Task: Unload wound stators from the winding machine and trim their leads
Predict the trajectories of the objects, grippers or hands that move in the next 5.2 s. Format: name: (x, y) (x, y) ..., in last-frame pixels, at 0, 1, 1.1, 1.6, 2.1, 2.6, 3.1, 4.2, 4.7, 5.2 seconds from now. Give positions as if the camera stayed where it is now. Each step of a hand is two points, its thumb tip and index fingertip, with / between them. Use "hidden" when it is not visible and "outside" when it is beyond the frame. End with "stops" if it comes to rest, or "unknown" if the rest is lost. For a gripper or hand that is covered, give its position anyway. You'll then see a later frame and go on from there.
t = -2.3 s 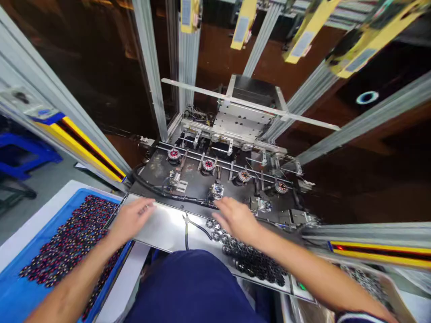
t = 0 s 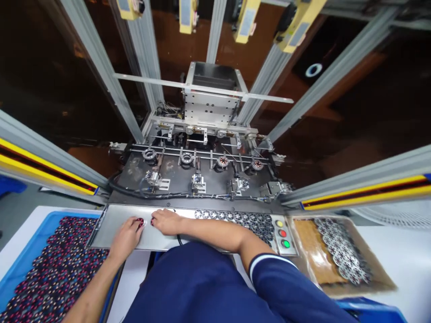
copper-wire wound stator: (222, 162) (225, 162) (225, 163) (231, 160) (230, 171) (212, 182) (135, 220) (141, 228) stops
copper-wire wound stator: (257, 165) (260, 165) (259, 165) (258, 165) (257, 166) (257, 165) (256, 165) (153, 233) stops
left hand: (144, 223)/(145, 223) (223, 166)/(226, 161) (223, 166)/(225, 161) (231, 163)/(230, 161) (224, 180)/(226, 166) (209, 193)/(206, 174) (142, 226)/(125, 217) (142, 237)/(130, 227) (167, 242)/(168, 233) (181, 236)/(179, 231)
right hand: (155, 226)/(156, 223) (259, 168)/(258, 163) (258, 168)/(257, 163) (257, 169)/(256, 164) (256, 168)/(254, 165) (256, 168)/(255, 166) (257, 168)/(256, 166) (152, 241)/(154, 242) (214, 229)/(210, 225) (205, 237)/(203, 231)

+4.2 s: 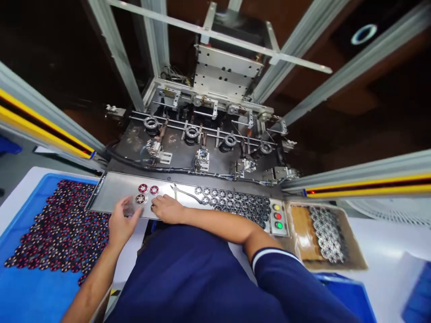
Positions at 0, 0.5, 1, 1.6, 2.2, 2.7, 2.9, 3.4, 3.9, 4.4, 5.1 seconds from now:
unwound gray stator core: hidden hidden (205, 205) (165, 204) (176, 209) (161, 210) (152, 137) (152, 122) stops
left hand: (142, 206)/(131, 195) (168, 213)/(168, 205) (181, 209)/(180, 205) (154, 200)/(164, 183) (175, 220)/(179, 196) (162, 218)/(165, 197) (129, 189)/(121, 179) (125, 188)/(115, 182) (126, 187)/(116, 181) (126, 188)/(117, 182) (120, 198)/(106, 189)
right hand: (153, 210)/(155, 212) (214, 206)/(211, 202) (205, 212)/(203, 207) (165, 223)/(162, 195) (186, 209)/(173, 214) (162, 212)/(160, 220) (151, 138)/(155, 146) (151, 121)/(155, 126) (148, 125)/(151, 124) (157, 126)/(151, 122) (199, 195)/(197, 192)

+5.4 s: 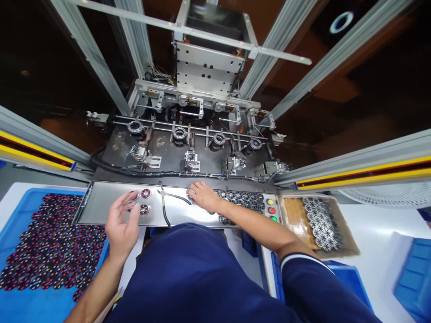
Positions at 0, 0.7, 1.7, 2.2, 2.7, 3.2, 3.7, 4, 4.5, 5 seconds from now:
unwound gray stator core: (191, 192) (163, 212) (180, 130) stops
unwound gray stator core: hidden hidden hidden hidden hidden hidden (217, 210) (203, 215) (174, 210) (182, 216)
left hand: (140, 205)/(128, 193) (152, 208)/(162, 200) (112, 194)/(104, 191) (115, 192)/(106, 189) (107, 193)/(100, 189) (111, 204)/(100, 194) (158, 206)/(156, 198) (170, 209)/(168, 202) (164, 207)/(171, 198) (171, 220)/(175, 206)
right hand: (192, 200)/(189, 195) (162, 219)/(162, 211) (181, 129)/(181, 134) (180, 132)/(182, 136) unknown

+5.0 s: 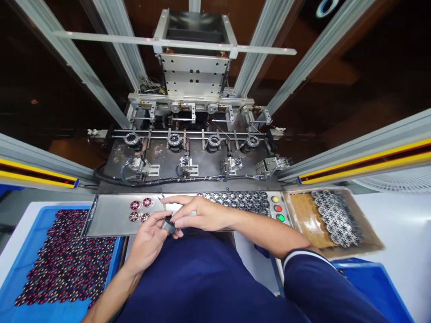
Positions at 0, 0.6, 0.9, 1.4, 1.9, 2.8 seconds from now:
unwound gray stator core: (169, 225) (215, 138) stops
unwound gray stator core: hidden (210, 205) (210, 205) (210, 205) (205, 211) (186, 225)
left hand: (165, 229)/(170, 213) (180, 211)/(180, 204) (185, 212)/(185, 207) (203, 217)/(211, 208) (205, 219)/(206, 214) (186, 233)/(180, 219)
right hand: (177, 225)/(175, 235) (212, 139)/(210, 144) (217, 140)/(215, 144) (212, 143)/(212, 143) (218, 142)/(213, 141) (191, 230)/(181, 218)

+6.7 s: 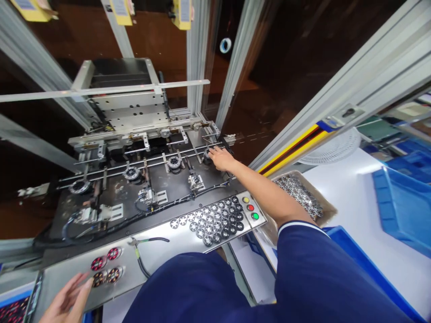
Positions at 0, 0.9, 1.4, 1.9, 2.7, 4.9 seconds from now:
left hand: (91, 284)/(83, 272) (72, 284)/(77, 273) (83, 283)/(78, 273) (89, 277)/(85, 268) (97, 266)/(91, 261) unknown
right hand: (213, 162)/(207, 155) (247, 224)/(252, 214) (243, 218)/(248, 211) (244, 215)/(247, 205) unknown

